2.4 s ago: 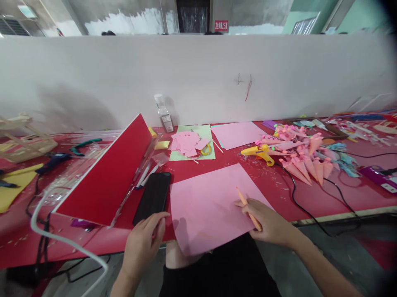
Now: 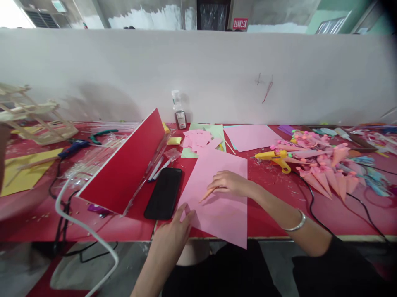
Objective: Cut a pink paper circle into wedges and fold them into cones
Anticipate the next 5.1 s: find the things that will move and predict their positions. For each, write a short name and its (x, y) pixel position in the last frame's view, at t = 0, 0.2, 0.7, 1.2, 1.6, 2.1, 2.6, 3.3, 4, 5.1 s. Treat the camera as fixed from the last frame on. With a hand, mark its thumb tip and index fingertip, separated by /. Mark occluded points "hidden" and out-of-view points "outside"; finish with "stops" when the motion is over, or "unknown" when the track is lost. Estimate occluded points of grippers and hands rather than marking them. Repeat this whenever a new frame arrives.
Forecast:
orange marker pen: (208, 194) (204, 197) (202, 197) (201, 188) (210, 185) (205, 191) (207, 178) (207, 178) (218, 169) (215, 165)
right hand: (212, 192)/(207, 192) (209, 193)/(203, 195) (207, 195)/(201, 195) (208, 188)/(200, 189) (210, 187)/(207, 185) (207, 192)/(205, 193) (208, 179)/(206, 179) (209, 180)/(206, 179) (218, 171)/(215, 170) (216, 167)/(214, 166)

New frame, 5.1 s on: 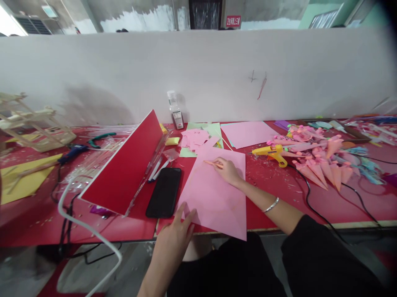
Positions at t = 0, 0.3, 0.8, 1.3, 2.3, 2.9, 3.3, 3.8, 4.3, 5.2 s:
pink paper sheet: (216, 191) (216, 191) (216, 191) (216, 191) (216, 191) (219, 180) (206, 184) (205, 186) (204, 187) (203, 191)
orange marker pen: (213, 163) (205, 176) (217, 162) (251, 173) (250, 178) (266, 179) (258, 192) (236, 189) (236, 189) (225, 147)
left hand: (188, 224)/(194, 212) (188, 224)/(194, 212) (189, 225)/(195, 211) (197, 227)/(196, 209) (223, 238)/(229, 224) (222, 228)/(226, 224) (184, 224)/(190, 226) (189, 226)/(195, 229) (190, 228)/(197, 230) (194, 233)/(201, 237)
right hand: (214, 165)/(212, 164) (207, 178)/(204, 177) (218, 164)/(216, 162) (254, 181)/(250, 168) (250, 182)/(246, 175) (270, 182)/(270, 180) (256, 188)/(260, 194) (228, 186)/(235, 194) (228, 186)/(232, 192) (216, 150)/(216, 154)

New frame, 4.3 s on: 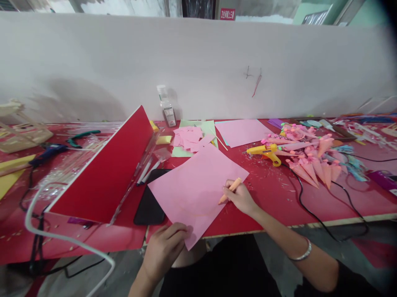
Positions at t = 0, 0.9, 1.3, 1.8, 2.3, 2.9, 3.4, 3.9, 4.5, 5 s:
pink paper sheet: (198, 190) (197, 195) (191, 204) (207, 220) (213, 212) (208, 190) (208, 183) (205, 182) stops
orange marker pen: (230, 191) (219, 147) (213, 154) (211, 166) (243, 171) (239, 172) (233, 162) (222, 185) (242, 169) (244, 171)
left hand: (182, 234)/(190, 236) (187, 240)/(194, 243) (158, 241)/(162, 257) (151, 222)/(156, 235) (170, 185)/(172, 189) (154, 166)/(161, 163) (197, 221)/(210, 210) (201, 232)/(214, 212) (234, 230)/(235, 210) (224, 227)/(230, 212)
right hand: (222, 188)/(226, 194) (210, 150)/(210, 154) (206, 153)/(201, 154) (207, 169)/(203, 167) (236, 172)/(232, 170) (236, 175)/(234, 173) (232, 162)/(228, 159) (211, 185)/(213, 188) (241, 163)/(231, 163) (242, 166)/(237, 170)

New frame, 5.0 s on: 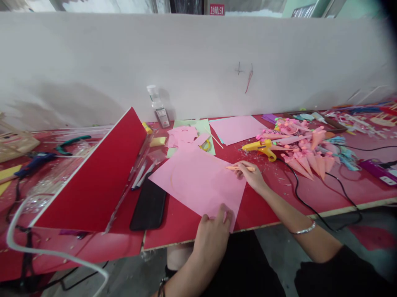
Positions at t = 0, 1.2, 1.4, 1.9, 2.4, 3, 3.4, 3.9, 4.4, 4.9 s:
pink paper sheet: (200, 181) (206, 189) (204, 187) (207, 187) stops
orange marker pen: (241, 168) (242, 180) (235, 192) (223, 173) (200, 159) (197, 162) (196, 168) (199, 174) (205, 176) (201, 168)
left hand: (223, 225)/(229, 210) (193, 232)/(204, 237) (169, 222)/(186, 225) (169, 215)/(179, 204) (184, 209)/(185, 196) (184, 208)/(185, 196) (185, 208)/(185, 196) (185, 208)/(185, 196) (185, 208)/(184, 196) (245, 252)/(242, 215)
right hand: (239, 164)/(234, 167) (239, 182)/(232, 177) (232, 195)/(222, 189) (219, 172)/(216, 171) (199, 156)/(197, 158) (196, 161)/(194, 164) (195, 167)/(194, 170) (198, 172)/(199, 175) (201, 171)/(205, 177) (203, 152)/(197, 164)

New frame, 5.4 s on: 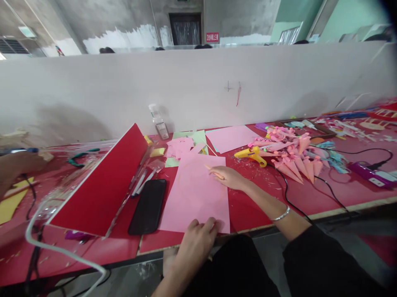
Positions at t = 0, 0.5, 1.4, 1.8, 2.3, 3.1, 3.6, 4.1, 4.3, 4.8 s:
pink paper sheet: (198, 192) (206, 196) (210, 192) stops
orange marker pen: (215, 173) (235, 189) (206, 168) (219, 167) (219, 169) (204, 178) (203, 187) (211, 198) (210, 192) (206, 177)
left hand: (211, 233)/(219, 224) (196, 232)/(205, 229) (163, 220)/(181, 207) (168, 221)/(181, 206) stops
right hand: (213, 178)/(209, 175) (233, 195)/(228, 190) (206, 166)/(205, 167) (218, 166)/(217, 168) (218, 169)/(217, 171) (203, 179)/(200, 178) (203, 188)/(200, 190) (209, 194)/(210, 199) (207, 184)/(209, 193) (205, 176)/(202, 179)

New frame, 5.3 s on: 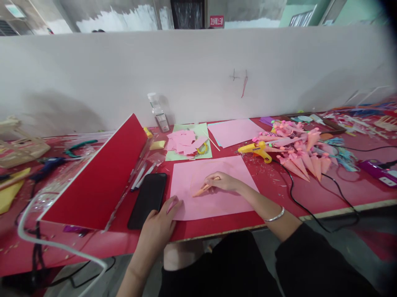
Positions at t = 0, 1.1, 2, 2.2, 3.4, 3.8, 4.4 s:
orange marker pen: (205, 188) (210, 175) (210, 192) (208, 191) (262, 163) (228, 177) (210, 179)
left hand: (170, 216)/(181, 202) (168, 216)/(181, 204) (168, 213)/(181, 197) (168, 214)/(180, 197) (168, 214)/(183, 206) (196, 219)/(196, 215) (182, 208)/(187, 196)
right hand: (205, 183)/(203, 190) (211, 176)/(212, 174) (206, 191)/(212, 197) (203, 191)/(209, 196) (260, 159)/(255, 159) (225, 179)/(222, 178) (211, 179)/(211, 181)

